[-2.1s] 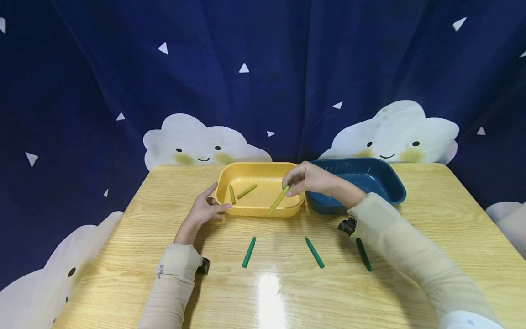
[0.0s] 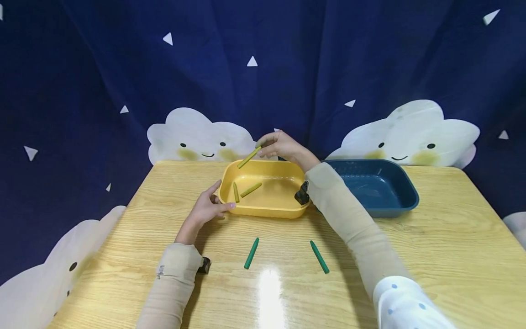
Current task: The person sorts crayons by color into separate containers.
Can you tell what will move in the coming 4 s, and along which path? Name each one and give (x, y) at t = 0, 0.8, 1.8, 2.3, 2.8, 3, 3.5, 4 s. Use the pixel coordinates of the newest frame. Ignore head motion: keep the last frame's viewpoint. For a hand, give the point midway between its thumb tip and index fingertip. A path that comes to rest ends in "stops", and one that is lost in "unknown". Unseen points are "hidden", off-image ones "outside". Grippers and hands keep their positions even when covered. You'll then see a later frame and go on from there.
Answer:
yellow crayon: (250, 157) (245, 170) (247, 184) (249, 180) stops
right hand: (259, 151) (257, 163) (258, 174) (255, 164) (259, 159) (267, 158) (296, 158) (330, 164)

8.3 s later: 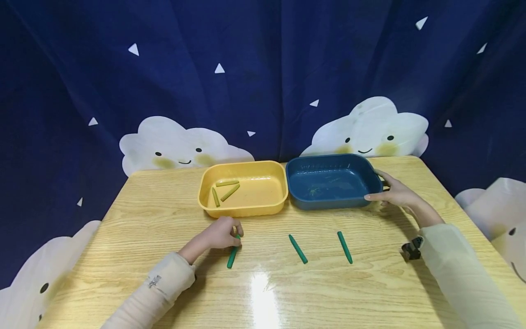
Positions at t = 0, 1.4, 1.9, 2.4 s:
green crayon: (233, 252) (271, 174) (286, 155) (306, 136)
left hand: (244, 239) (268, 173) (282, 152) (302, 131)

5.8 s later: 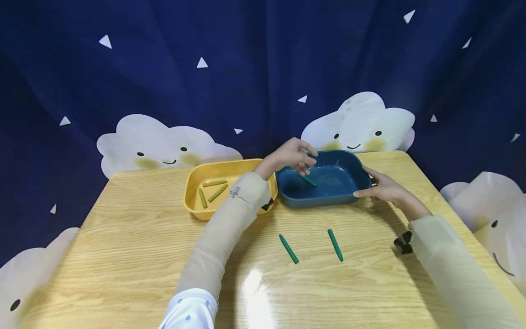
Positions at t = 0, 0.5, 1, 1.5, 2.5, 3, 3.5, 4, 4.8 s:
green crayon: (288, 249) (288, 249) (288, 249) (288, 249) (291, 250) (301, 238) (302, 214) (309, 198) (321, 173)
left hand: (319, 159) (309, 169) (302, 198) (297, 237) (289, 249) (299, 238) (303, 216) (310, 199) (322, 173)

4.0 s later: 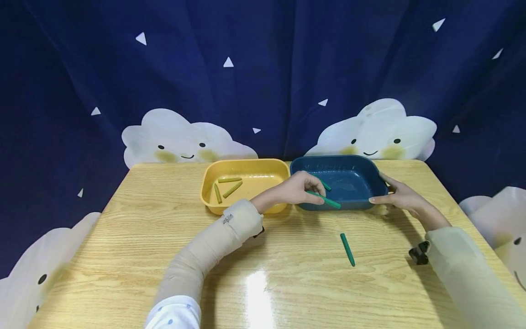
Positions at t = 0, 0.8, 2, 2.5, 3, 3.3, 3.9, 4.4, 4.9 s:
green crayon: (325, 200) (339, 175) (356, 143) (353, 150) (350, 165) (343, 171) (343, 181) stops
left hand: (326, 201) (340, 176) (355, 144) (352, 149) (346, 157) (343, 162) (337, 161) (347, 160) (349, 169)

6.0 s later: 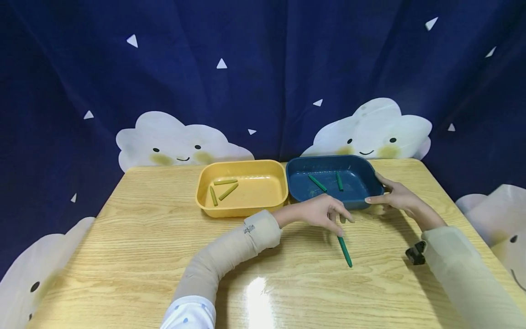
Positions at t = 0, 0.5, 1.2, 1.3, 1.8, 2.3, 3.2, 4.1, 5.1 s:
green crayon: (344, 250) (344, 250) (344, 251) (344, 251) (345, 249) (353, 239) (353, 195) (359, 160) (347, 166)
left hand: (350, 228) (350, 240) (340, 245) (338, 245) (338, 243) (343, 234) (344, 193) (351, 160) (339, 165)

